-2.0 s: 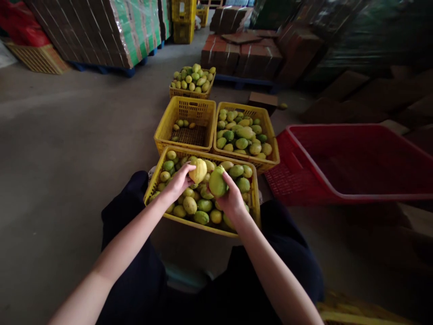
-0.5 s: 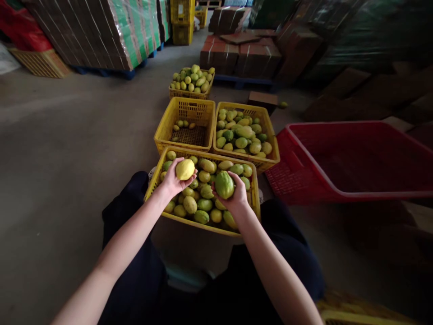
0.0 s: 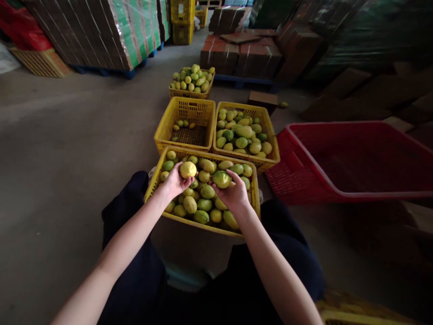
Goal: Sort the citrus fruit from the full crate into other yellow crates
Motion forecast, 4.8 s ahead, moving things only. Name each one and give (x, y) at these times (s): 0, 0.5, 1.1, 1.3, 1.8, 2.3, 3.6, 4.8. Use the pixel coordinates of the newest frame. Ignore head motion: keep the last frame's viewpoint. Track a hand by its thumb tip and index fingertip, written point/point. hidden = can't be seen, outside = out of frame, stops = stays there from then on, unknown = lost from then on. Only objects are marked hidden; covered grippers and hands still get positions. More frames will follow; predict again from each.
bright yellow lemon: (188, 170) (189, 167) (192, 166) (192, 165) (191, 164) (195, 165) (194, 174) (185, 127)
ridged green citrus fruit: (221, 179) (221, 177) (219, 176) (219, 176) (219, 176) hidden (222, 181) (234, 180)
left hand: (182, 163)/(194, 165) (186, 159)/(198, 164) (194, 159)/(198, 162) (189, 154)/(197, 164) (186, 156)/(200, 163) (206, 175)/(196, 158) (192, 164)/(204, 163) (183, 153)/(184, 149)

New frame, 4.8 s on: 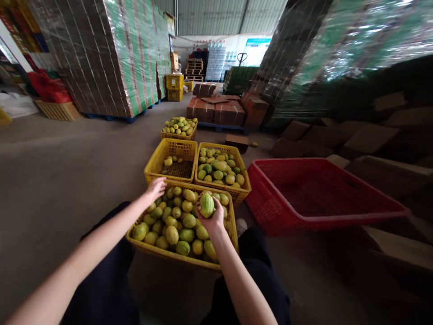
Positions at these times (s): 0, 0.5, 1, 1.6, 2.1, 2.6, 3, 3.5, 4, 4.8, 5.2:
smooth golden-yellow lemon: (189, 195) (189, 195) (189, 195) (189, 195) (186, 193) (193, 198) (203, 208) (209, 208) (207, 209) (205, 211) (195, 215)
large pale green citrus fruit: hidden hidden hidden hidden hidden hidden hidden hidden hidden (159, 212) (179, 217)
left hand: (165, 182)/(168, 179) (167, 228)/(167, 223) (165, 221)/(167, 216) (164, 222)/(165, 219) (154, 224)/(153, 226) (160, 229)/(157, 227) (158, 231)/(158, 228) (160, 219)/(169, 207) (158, 218)/(164, 205) (156, 221)/(162, 210) (180, 227)/(182, 210)

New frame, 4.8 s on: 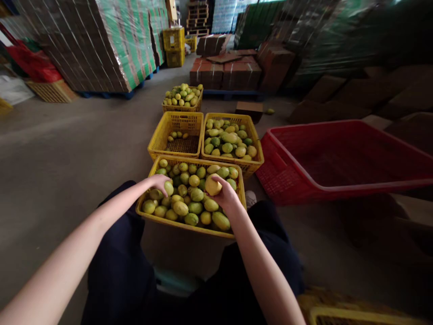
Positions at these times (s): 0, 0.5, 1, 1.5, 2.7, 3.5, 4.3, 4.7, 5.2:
smooth golden-yellow lemon: (213, 185) (203, 190) (195, 187) (203, 183) (198, 186) hidden (202, 192) (199, 186) (201, 185)
large pale green citrus fruit: (167, 188) (187, 192) (179, 176) (177, 180) (179, 185) (177, 181) (175, 181) (174, 178) (174, 176)
left hand: (165, 196)/(170, 186) (188, 202)/(190, 185) (177, 164)/(184, 168) (183, 178)/(182, 171) (184, 172)/(182, 173) (173, 167)/(180, 173) (170, 168)/(178, 172) (167, 169)/(174, 169) (168, 170)/(178, 171)
right hand: (210, 176)/(212, 177) (202, 176)/(200, 179) (198, 175)/(195, 176) (206, 170)/(207, 170) (199, 175)/(198, 175) unknown

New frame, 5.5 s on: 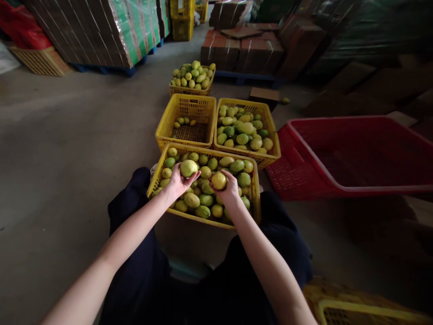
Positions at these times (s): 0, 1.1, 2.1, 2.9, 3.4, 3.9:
smooth golden-yellow lemon: (219, 181) (217, 181) (218, 176) (195, 167) (190, 172) (192, 171)
large pale green citrus fruit: (189, 169) (188, 170) (194, 178) (203, 179) (225, 180) (223, 179)
left hand: (183, 161)/(191, 162) (185, 157)/(191, 158) (193, 162)/(200, 160) (193, 160)/(198, 162) (185, 161)/(195, 164) (186, 162)/(197, 163)
right hand: (220, 170)/(220, 171) (216, 169)/(215, 168) (221, 165)/(218, 162) (198, 178)/(204, 168) (229, 167)/(228, 169) (226, 168)/(223, 169)

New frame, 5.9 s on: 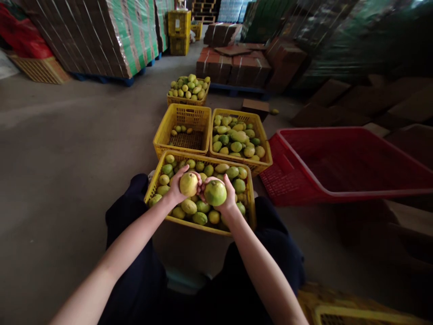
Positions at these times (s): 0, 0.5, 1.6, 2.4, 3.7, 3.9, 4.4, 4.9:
smooth golden-yellow lemon: (189, 184) (187, 175) (193, 176) (199, 182) (183, 178) (180, 178) (175, 179) (173, 180)
large pale green citrus fruit: (215, 192) (215, 182) (217, 183) (219, 187) (208, 182) (209, 184) (205, 182) (201, 181)
left hand: (189, 163)/(195, 174) (184, 168)/(192, 167) (197, 165)/(199, 165) (209, 190)/(208, 176) (182, 168)/(184, 170) (179, 170)/(180, 169) (178, 174)/(176, 169) (168, 168)/(173, 172)
right hand: (220, 169)/(210, 179) (217, 173)/(214, 174) (221, 170)/(213, 172) (220, 171)/(215, 175) (213, 175)/(209, 173) (213, 175)/(210, 173) (211, 177)/(209, 173) (203, 176)/(199, 180)

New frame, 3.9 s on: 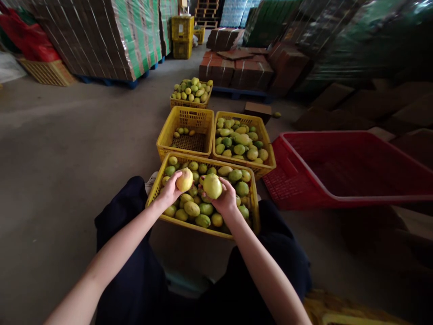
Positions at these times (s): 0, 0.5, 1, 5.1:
left hand: (183, 171)/(184, 171) (182, 176)/(180, 171) (172, 170)/(177, 174) (184, 201)/(186, 197)
right hand: (217, 178)/(214, 175) (215, 179)/(212, 176) (207, 178)/(203, 182) (232, 183)/(233, 170)

